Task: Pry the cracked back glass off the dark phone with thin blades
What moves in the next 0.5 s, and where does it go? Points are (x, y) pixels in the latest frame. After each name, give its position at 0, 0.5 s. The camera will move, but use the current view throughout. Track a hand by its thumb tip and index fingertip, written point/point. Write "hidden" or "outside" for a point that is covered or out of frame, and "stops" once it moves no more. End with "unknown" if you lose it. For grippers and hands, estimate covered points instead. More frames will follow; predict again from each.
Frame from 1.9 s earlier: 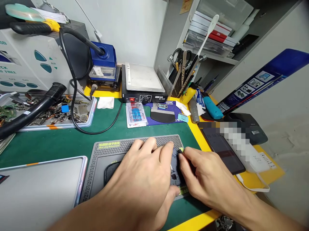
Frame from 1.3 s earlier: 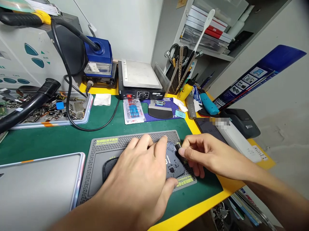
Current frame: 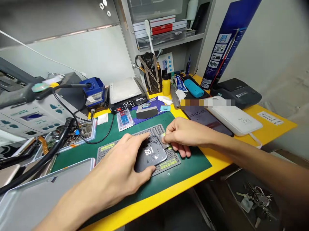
right hand: (163, 145)/(173, 146) (167, 140)/(173, 144)

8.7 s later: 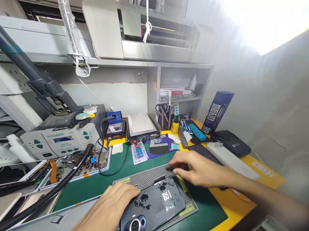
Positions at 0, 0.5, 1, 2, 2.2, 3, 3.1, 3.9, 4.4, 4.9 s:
thin transparent plastic sheet: hidden hidden hidden hidden hidden hidden hidden hidden (146, 152) (154, 142)
left hand: outside/(142, 196) (123, 178)/(127, 171) (115, 182)/(120, 173) (142, 160)/(137, 155) (143, 156)/(138, 153) (140, 158)/(138, 152) (140, 158)/(138, 151) (140, 159)/(139, 151) (140, 159)/(139, 152) (148, 170)/(144, 152)
right hand: (175, 170)/(169, 168) (148, 161)/(143, 150) (148, 158)/(151, 161) (154, 157)/(154, 159) (152, 158)/(154, 159) (151, 158)/(154, 159) (151, 157)/(153, 158) (157, 159)/(156, 161) (154, 156)/(153, 158) (165, 137)/(167, 137)

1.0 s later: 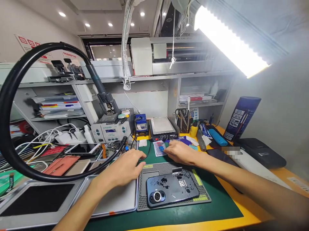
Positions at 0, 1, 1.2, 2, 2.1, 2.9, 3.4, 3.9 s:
thin transparent plastic sheet: hidden hidden hidden hidden hidden hidden (166, 147) (173, 139)
left hand: (144, 162)/(146, 158) (162, 154)/(158, 150) (163, 150)/(159, 148) (161, 152)/(159, 147) (161, 152)/(159, 147) (160, 153)/(160, 147) (161, 153)/(160, 148) (168, 161)/(164, 148)
right hand: (167, 152)/(169, 156) (173, 153)/(172, 155) (171, 153)/(172, 155) (170, 153)/(172, 155) (170, 153)/(172, 154) (175, 155)/(174, 157) (172, 151)/(172, 153) (182, 136)/(184, 136)

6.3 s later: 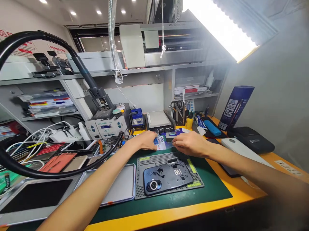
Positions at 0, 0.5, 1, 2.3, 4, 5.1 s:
left hand: (159, 146)/(156, 141) (156, 140)/(151, 141) (157, 148)/(156, 146) (159, 191)/(162, 161) (148, 191)/(156, 167) unknown

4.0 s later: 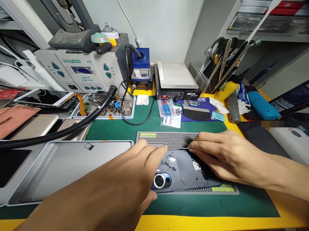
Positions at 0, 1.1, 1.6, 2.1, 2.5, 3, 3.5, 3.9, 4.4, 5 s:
dark phone with cracked back glass: (181, 171) hidden hidden (190, 179) (188, 179) (206, 189) (216, 193) (215, 191) (214, 192) (183, 170)
thin metal razor blade: (185, 148) (198, 153) (204, 161) (205, 158) (206, 162) (236, 188) (236, 188) (236, 188) (225, 182) (230, 165)
right hand: (197, 152)/(192, 156) (209, 157)/(208, 162) (215, 163)/(216, 173) (223, 166)/(219, 172) (223, 170)/(219, 173) (262, 194)/(226, 165) (298, 168)/(277, 180) (284, 165)/(248, 149) (243, 187)/(230, 189) (236, 166)/(239, 175)

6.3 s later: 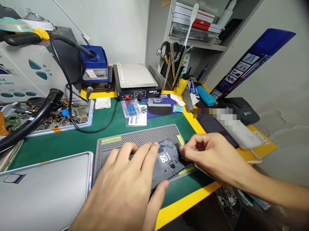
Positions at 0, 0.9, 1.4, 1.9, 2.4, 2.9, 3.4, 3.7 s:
thin metal razor blade: (181, 151) (177, 143) (179, 148) (180, 146) (181, 145) (184, 148) (186, 148) (186, 150)
thin transparent plastic sheet: (212, 178) hidden hidden hidden hidden (219, 157) (225, 156) (221, 158)
left hand: (158, 178)/(159, 150) (166, 172)/(164, 143) (165, 173)/(163, 141) (166, 171)/(161, 137) (167, 173)/(161, 138) (166, 173)/(164, 139) (166, 172)/(166, 138) (163, 174)/(171, 142)
right hand: (183, 151)/(188, 158) (178, 150)/(188, 157) (177, 148)/(185, 155) (180, 148)/(190, 155) (186, 150)/(193, 158) (180, 152)/(194, 157) (185, 152)/(194, 157) (186, 153)/(192, 155)

